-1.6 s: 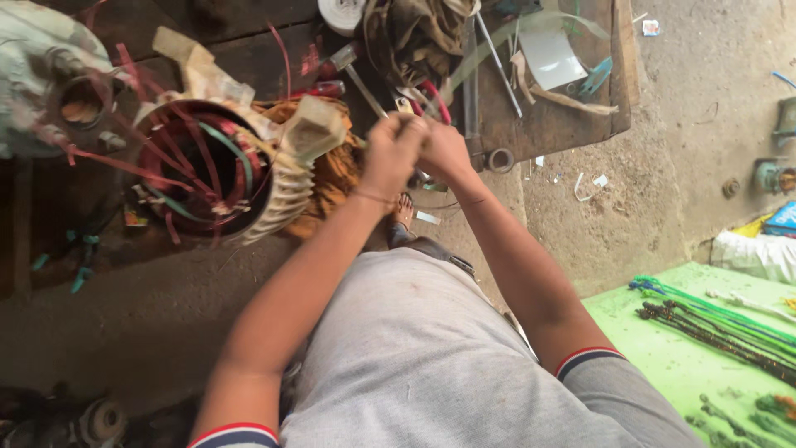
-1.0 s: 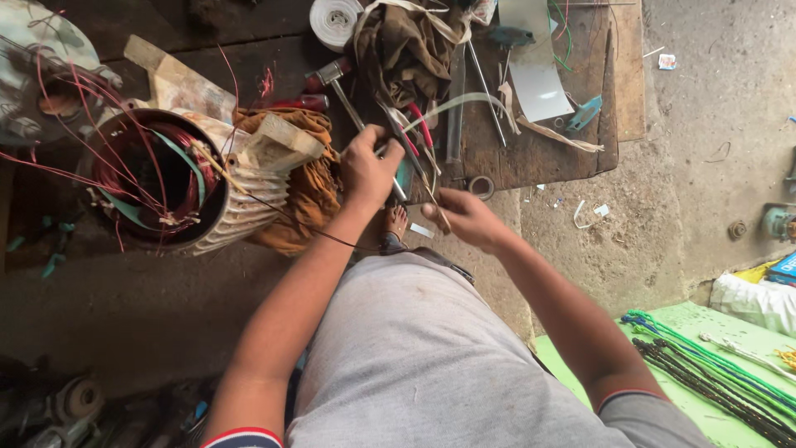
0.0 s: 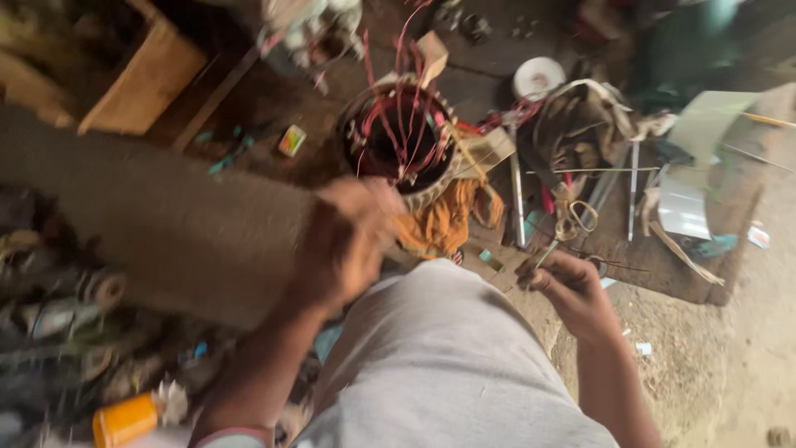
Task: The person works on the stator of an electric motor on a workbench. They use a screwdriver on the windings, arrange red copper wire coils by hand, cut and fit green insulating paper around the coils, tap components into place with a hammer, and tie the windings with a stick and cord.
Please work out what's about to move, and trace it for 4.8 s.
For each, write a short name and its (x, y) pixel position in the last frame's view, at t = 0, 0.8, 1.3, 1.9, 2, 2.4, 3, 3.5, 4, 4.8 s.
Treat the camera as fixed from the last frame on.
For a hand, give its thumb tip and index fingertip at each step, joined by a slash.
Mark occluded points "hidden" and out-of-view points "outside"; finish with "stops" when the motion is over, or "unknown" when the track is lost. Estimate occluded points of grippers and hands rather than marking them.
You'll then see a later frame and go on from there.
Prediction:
pale green insulating sleeve: (542, 256) (419, 259) (434, 243) (411, 236) (410, 239) (411, 253) (386, 254) (358, 274) (364, 260) (353, 192)
left hand: (391, 226)/(398, 209) (127, 272)/(148, 260) (329, 225)/(345, 218) (318, 251)/(334, 243) (318, 252)/(332, 243) (318, 259)/(331, 246) (306, 266)/(315, 219) (341, 291)/(348, 260) (362, 249)/(360, 231) (347, 170)/(333, 151)
right hand: (534, 279)/(524, 273) (428, 268)/(426, 256) (398, 243)/(402, 227) (368, 241)/(378, 229) (365, 243)/(373, 235) (366, 253)/(376, 241) (344, 261)/(345, 249) (356, 282)/(358, 274) (339, 263)/(341, 251) (355, 341)/(383, 297)

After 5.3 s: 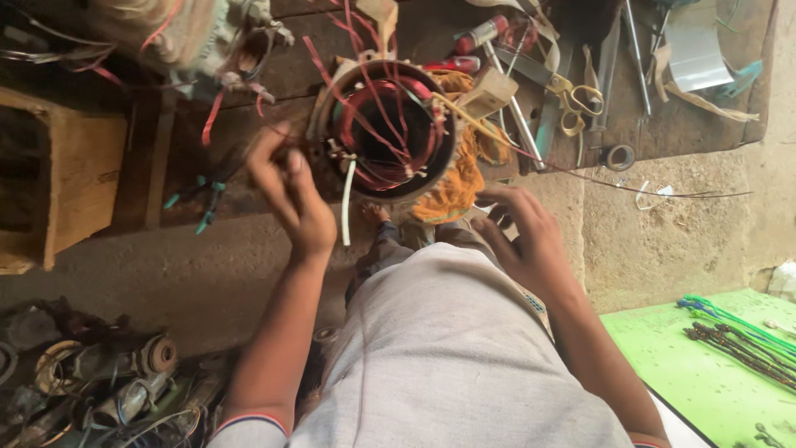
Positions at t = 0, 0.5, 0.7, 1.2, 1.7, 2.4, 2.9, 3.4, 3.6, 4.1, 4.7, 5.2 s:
motor stator with red copper windings: (383, 128) (383, 128) (383, 128) (383, 128) (383, 128) (386, 125) (421, 114) (432, 126) (443, 118) (430, 114) (413, 123) (424, 120)
pale green insulating sleeve: (347, 202) (337, 207) (330, 193) (330, 193) (330, 193) (330, 193) (330, 193) (330, 193) (330, 193) hidden hidden hidden
left hand: (300, 162)/(286, 137) (357, 194)/(342, 192) (354, 217)/(326, 212) (426, 213)/(413, 198) (351, 265)/(360, 259) (312, 56)/(355, 48) (330, 122)/(345, 77) (384, 133)/(369, 125) (395, 119)/(386, 106) (375, 97)/(347, 67) (375, 114)/(391, 89) (392, 96)/(399, 80)
right hand: (478, 223)/(483, 199) (524, 217)/(525, 203) (556, 185)/(559, 173) (498, 192)/(484, 158) (486, 164)/(481, 153) (504, 161)/(520, 97) outside (454, 119)/(455, 81) outside (433, 117)/(419, 99) (429, 106)/(423, 84) (421, 118)/(424, 92)

